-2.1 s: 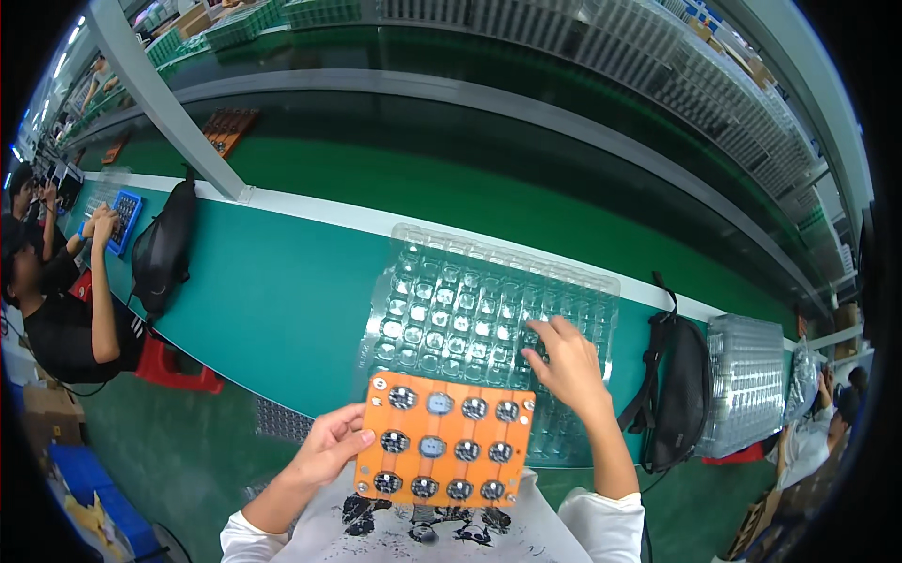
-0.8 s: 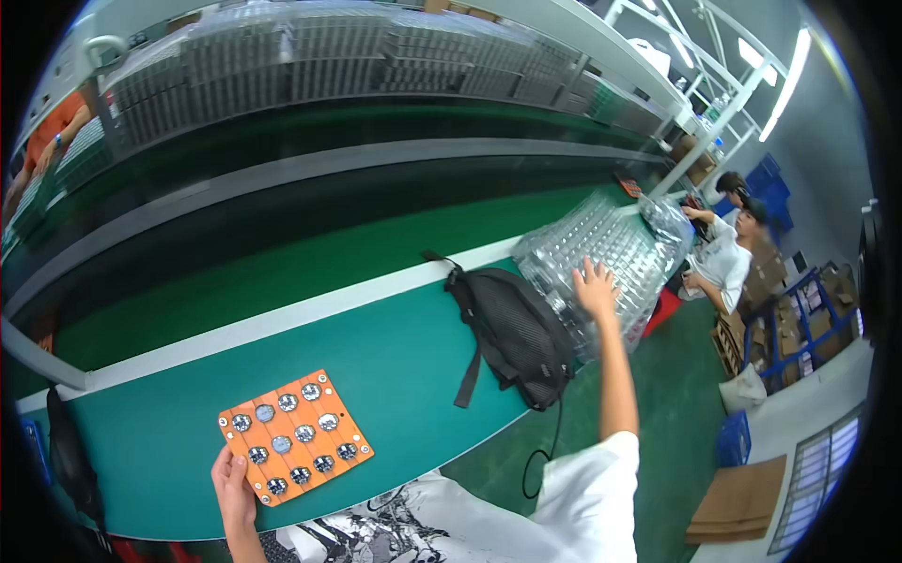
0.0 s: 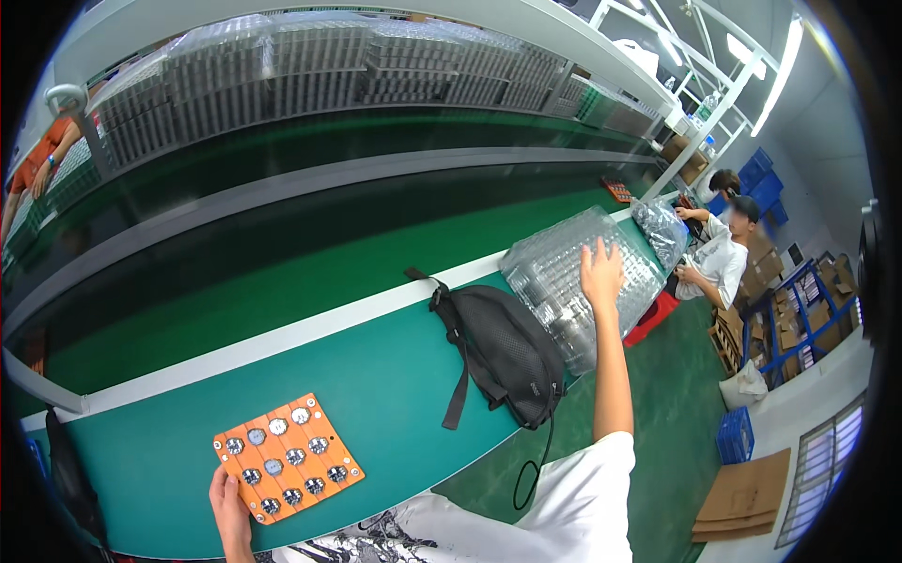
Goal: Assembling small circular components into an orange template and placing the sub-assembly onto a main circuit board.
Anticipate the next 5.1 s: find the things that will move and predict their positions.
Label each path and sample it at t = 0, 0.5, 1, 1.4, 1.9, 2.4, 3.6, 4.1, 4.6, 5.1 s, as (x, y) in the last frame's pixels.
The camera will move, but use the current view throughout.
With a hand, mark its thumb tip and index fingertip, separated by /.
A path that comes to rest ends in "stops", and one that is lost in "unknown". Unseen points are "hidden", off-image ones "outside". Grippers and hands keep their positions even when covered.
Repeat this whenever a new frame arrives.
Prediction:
orange template with round components: (286, 459) (287, 459) (264, 477) (269, 475) (283, 460) (320, 446) (310, 454) (292, 451) stops
empty clear plastic tray: (581, 281) (591, 281) (566, 284) (576, 276) (589, 268) (558, 289) stops
left hand: (231, 473)/(234, 459) (215, 456)/(220, 474) (182, 463)/(186, 484) (190, 464)/(199, 485) (200, 452)/(209, 471) (253, 437)/(257, 449) (244, 450)/(242, 442) outside (293, 546)/outside (300, 518)/(303, 533)
right hand: (582, 248)/(600, 237) (625, 287)/(643, 286) (629, 263)/(642, 272) (588, 226)/(605, 228) (550, 227)/(565, 219) (562, 233)/(558, 219) (535, 233)/(547, 229) (426, 219)/(423, 193) outside/(165, 525) (195, 562)/(166, 535)

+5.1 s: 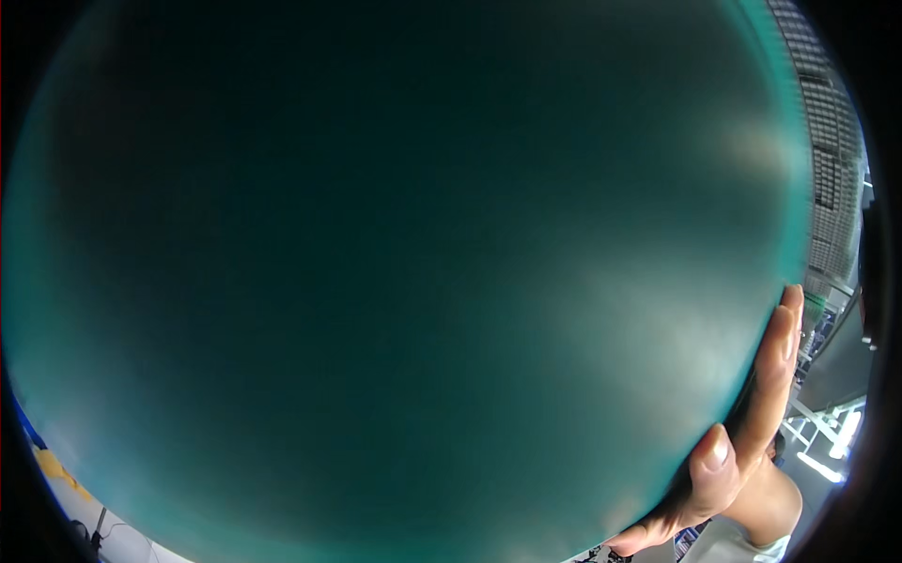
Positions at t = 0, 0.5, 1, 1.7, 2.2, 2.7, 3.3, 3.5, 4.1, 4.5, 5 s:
orange template with round components: (771, 374) (771, 374) (771, 374) (747, 346) (753, 330) (753, 330) (753, 330) (753, 330) (759, 328) (791, 321) (788, 325)
clear plastic tray full of round components: (293, 320) (286, 320) (279, 320) outside outside (778, 385) (774, 363) (752, 327) (702, 310) (703, 311) (756, 354)
left hand: (391, 269)/(367, 280) (357, 287)/(342, 300) (275, 334)/(268, 337) outside unknown
right hand: (605, 514)/(666, 437) (575, 531)/(634, 376) (466, 476)/(510, 410) (698, 400)/(755, 355) (738, 389)/(769, 333) (778, 415)/(781, 387) unknown

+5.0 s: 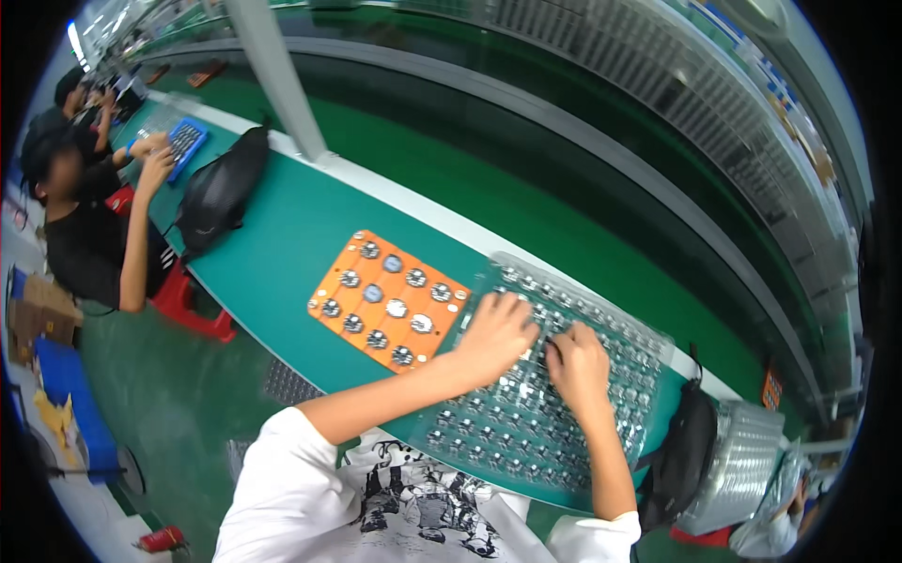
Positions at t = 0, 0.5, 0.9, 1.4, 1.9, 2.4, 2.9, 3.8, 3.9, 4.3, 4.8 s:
orange template with round components: (386, 301) (386, 301) (386, 301) (386, 301) (386, 301) (389, 301) (395, 304) (465, 185) (483, 174) (453, 156) (457, 151)
clear plastic tray full of round components: (543, 387) (543, 387) (543, 387) (543, 387) (543, 387) (543, 387) (543, 387) (551, 383) (557, 387) (553, 383) (552, 354)
small circular component: (550, 342) (574, 309) (381, 255) (382, 262) (489, 136) stops
small circular component: (530, 324) (558, 313) (363, 292) (368, 293) (373, 296) (476, 153) stops
left hand: (516, 343)/(525, 332) (541, 339)/(541, 334) (371, 308)/(371, 297) (373, 308)/(374, 300) (375, 301)/(380, 294) (321, 320)/(306, 266) (412, 372)/(330, 319) (467, 239)/(403, 185) (482, 216)/(426, 168) (452, 196)/(404, 156) (465, 199)/(424, 161)
right hand: (554, 348)/(556, 342) (579, 312)/(581, 312) (400, 259)/(410, 262) (404, 267)/(411, 267) (415, 241)/(426, 240) (463, 313)/(469, 270) (463, 311)/(472, 287) (607, 313)/(614, 291) (627, 330)/(634, 307) (652, 345)/(666, 326) (663, 365)/(666, 361)

